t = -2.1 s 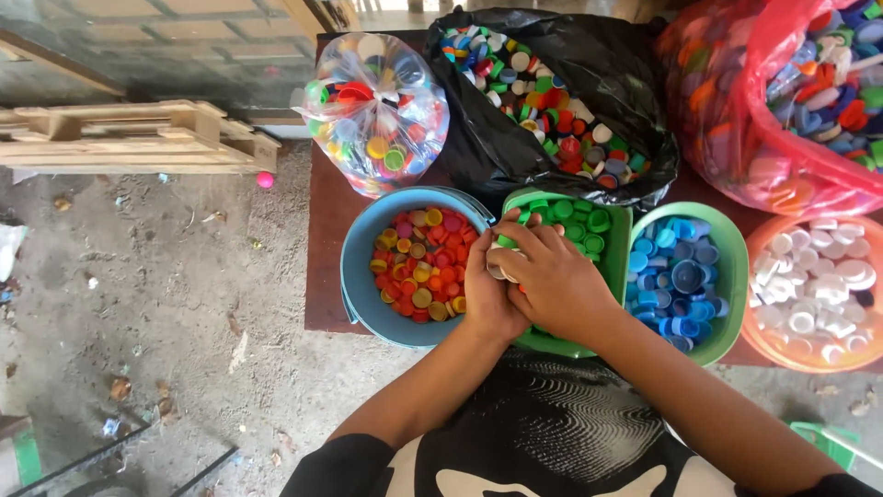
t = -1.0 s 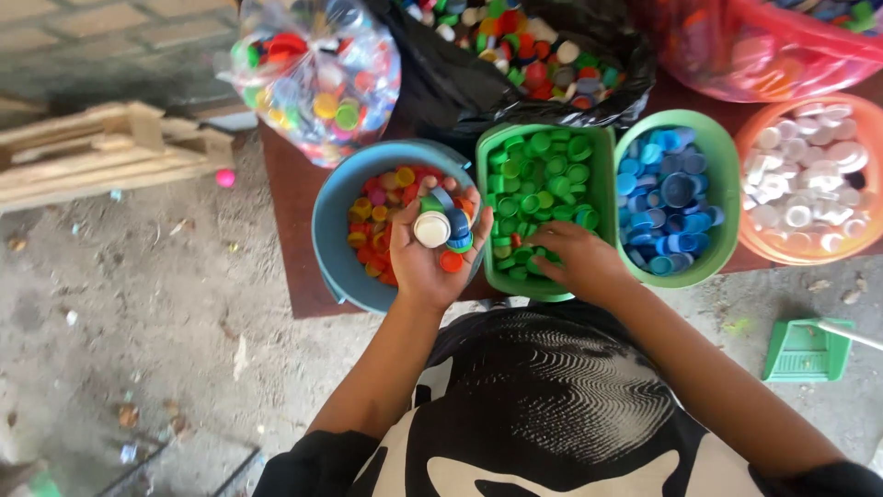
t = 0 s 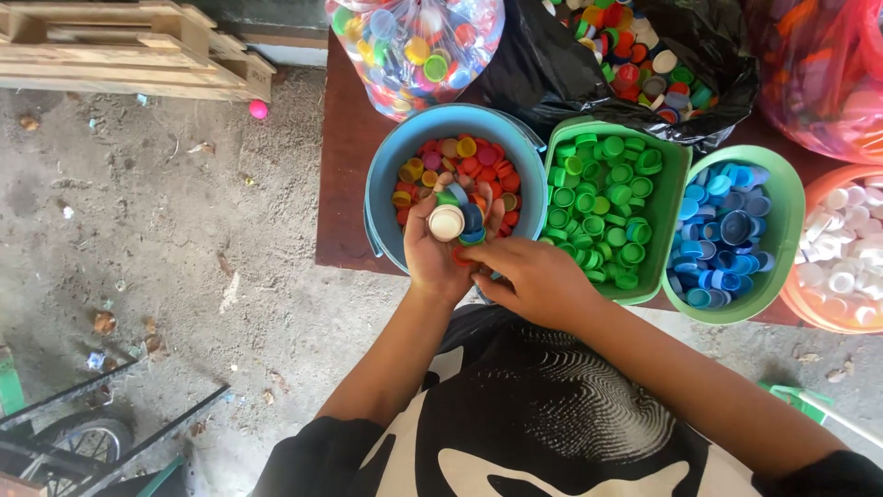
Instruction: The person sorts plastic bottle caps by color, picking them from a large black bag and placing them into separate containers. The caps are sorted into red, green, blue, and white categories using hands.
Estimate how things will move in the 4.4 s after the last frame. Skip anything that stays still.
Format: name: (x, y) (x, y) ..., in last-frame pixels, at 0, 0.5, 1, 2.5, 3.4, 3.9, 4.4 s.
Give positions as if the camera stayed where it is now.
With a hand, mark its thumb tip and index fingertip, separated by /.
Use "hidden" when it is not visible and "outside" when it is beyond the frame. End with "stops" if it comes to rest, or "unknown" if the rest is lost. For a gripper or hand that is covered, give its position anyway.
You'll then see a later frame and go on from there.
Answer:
handful of mixed bottle caps: (455, 221) (440, 223) (447, 220) (555, 238) (678, 267) (688, 271) (716, 256)
left hand: (429, 196)/(446, 179) (415, 202)/(429, 187) (425, 197)/(439, 190) (540, 206)/(557, 207) (671, 237)/(695, 230) (684, 252)/(683, 236) (709, 240)/(707, 219)
right hand: (483, 285)/(466, 252) (469, 258)/(476, 234) (471, 254)/(458, 219) (595, 232)/(591, 200) (718, 302)/(737, 268) (734, 292)/(732, 272) (754, 274)/(774, 238)

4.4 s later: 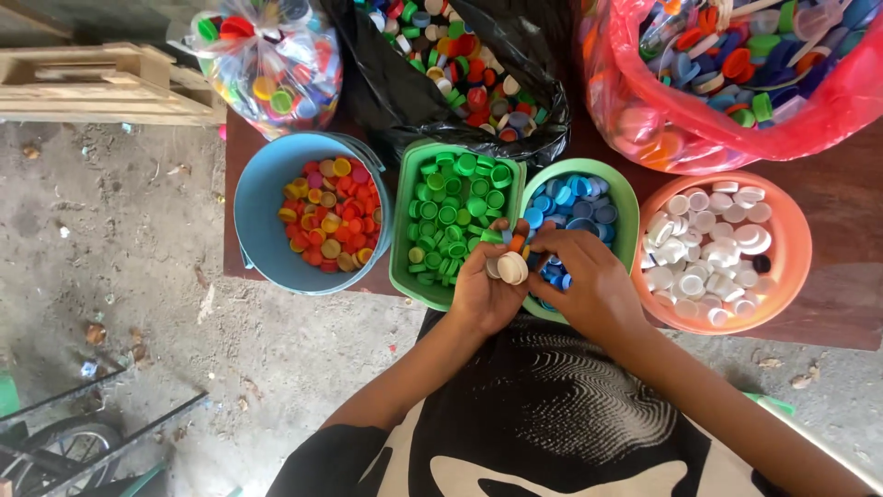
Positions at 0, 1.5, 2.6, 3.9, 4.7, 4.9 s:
handful of mixed bottle caps: (510, 262) (533, 253) (534, 268) (522, 274) (506, 275) (514, 275)
yellow bottle cap: hidden hidden (545, 247) (597, 234) (260, 207) hidden
green cap with orange inside: hidden (517, 230) (519, 236) (518, 251) stops
left hand: (502, 247)/(502, 227) (526, 240)/(534, 221) (536, 232)/(541, 237) (515, 234)/(528, 246) (489, 233)/(512, 240) (503, 228)/(522, 236)
right hand: (531, 278)/(539, 244) (552, 266)/(551, 231) (556, 261)/(553, 226) (597, 236)/(576, 212) (443, 194)/(428, 176) (512, 219)/(504, 209)

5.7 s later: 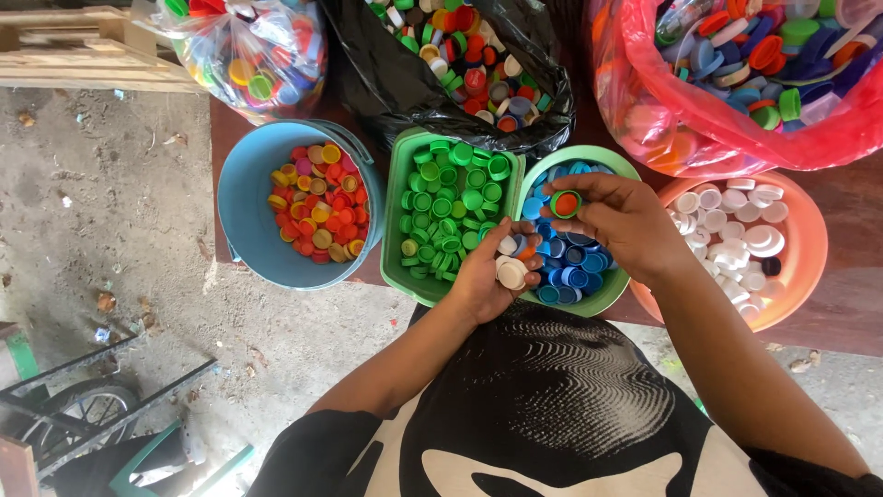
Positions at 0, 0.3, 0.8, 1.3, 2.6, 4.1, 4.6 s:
handful of mixed bottle caps: (515, 265) (517, 265) (518, 269) (512, 264) (515, 264) (542, 286) (540, 282)
green cap with orange inside: (566, 204) (554, 211) (521, 238) (505, 214) hidden hidden hidden
white bottle cap: (506, 246) (510, 246) hidden hidden (512, 247) (601, 233) (661, 245)
light blue bottle cap: hidden hidden hidden hidden (524, 240) (557, 250) (556, 245)
left hand: (504, 218)/(527, 232) (509, 220)/(528, 230) (508, 218)/(531, 225) (495, 216)/(518, 229) (512, 230)/(536, 227) (557, 248)/(571, 251) (557, 247)/(565, 251)
right hand: (581, 209)/(556, 186) (561, 227)/(542, 200) (528, 259)/(526, 222) (506, 238)/(508, 197) (546, 262)/(544, 232) (606, 250)/(602, 219) (678, 244)/(653, 236)

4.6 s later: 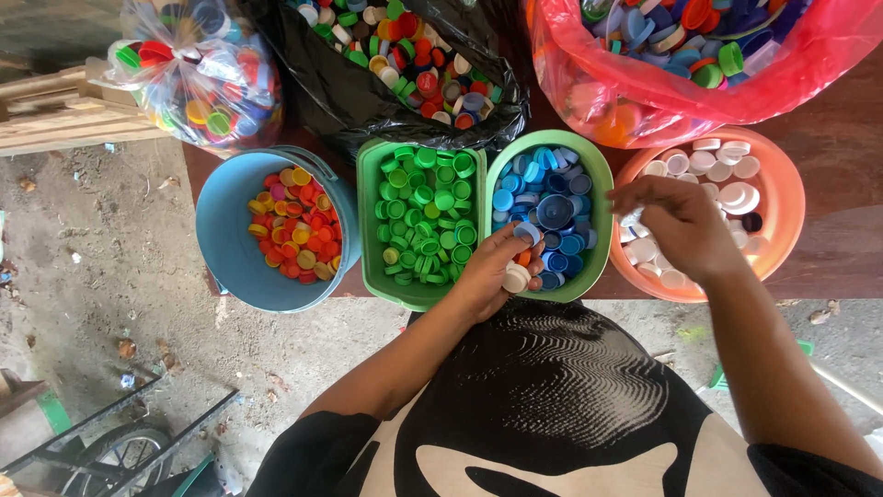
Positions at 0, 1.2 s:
light blue bottle cap: (527, 233) (627, 294)
left hand: (528, 235)/(537, 238) (504, 236)/(522, 226)
right hand: (647, 213)/(621, 209) (612, 255)/(613, 252)

